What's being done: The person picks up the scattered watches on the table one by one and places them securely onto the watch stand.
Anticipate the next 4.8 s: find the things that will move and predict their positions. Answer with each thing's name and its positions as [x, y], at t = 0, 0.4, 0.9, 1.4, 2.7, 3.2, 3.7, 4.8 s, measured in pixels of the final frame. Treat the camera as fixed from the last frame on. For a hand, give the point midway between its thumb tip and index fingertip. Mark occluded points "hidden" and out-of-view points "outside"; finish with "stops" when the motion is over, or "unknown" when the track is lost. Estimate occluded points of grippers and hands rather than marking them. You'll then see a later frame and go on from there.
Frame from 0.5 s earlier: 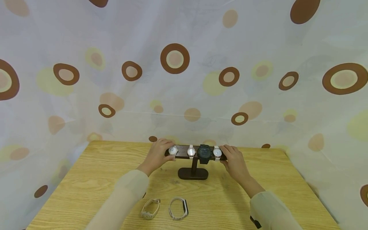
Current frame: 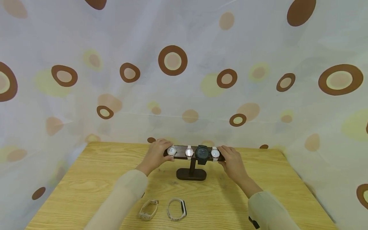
white round-faced watch with pale strap: [172, 151] [173, 152] [176, 152] [179, 153] stops
left hand: [179, 150] [181, 152] [183, 152] [185, 152] [186, 152] [183, 153] [175, 152] [170, 172]
right hand: [220, 154] [221, 154] [221, 154] [220, 154] [221, 153] [222, 153] [224, 153] [221, 172]

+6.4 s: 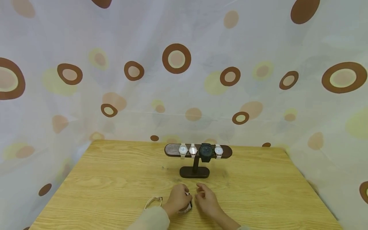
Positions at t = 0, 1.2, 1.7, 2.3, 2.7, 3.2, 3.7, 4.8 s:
fitness band with black screen and grey strap: [187, 203] [196, 191] [201, 185] [208, 184] [213, 183] [222, 181] [228, 176] [230, 156]
left hand: [194, 191] [201, 182] [198, 176] [179, 165] [174, 155] [178, 150] stops
right hand: [199, 186] [198, 188] [203, 181] [210, 180] [215, 180] [224, 177] [229, 172] [232, 154]

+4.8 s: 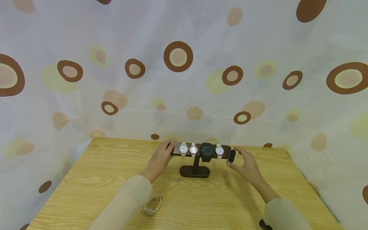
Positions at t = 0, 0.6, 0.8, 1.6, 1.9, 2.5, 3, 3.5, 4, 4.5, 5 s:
beige watch with cream round face: [152, 207] [152, 207] [152, 207] [152, 207] [152, 207] [152, 207] [152, 207] [152, 207] [149, 209] [150, 209] [162, 209]
left hand: [179, 149] [179, 148] [179, 148] [179, 149] [178, 148] [175, 149] [168, 158] [166, 180] [164, 192] [167, 194] [176, 190]
right hand: [233, 154] [230, 151] [229, 151] [230, 150] [229, 151] [231, 151] [235, 160] [213, 177] [178, 195] [161, 206] [168, 207]

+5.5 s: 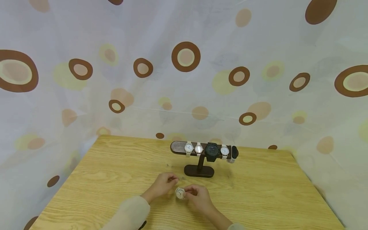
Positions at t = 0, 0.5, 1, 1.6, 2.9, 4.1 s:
beige watch with cream round face: [180, 193] [187, 180] [188, 180] [187, 180] [164, 167] [167, 146]
left hand: [184, 177] [193, 176] [192, 176] [192, 177] [170, 165] [174, 146]
right hand: [187, 189] [193, 178] [194, 177] [194, 177] [239, 160] [234, 152]

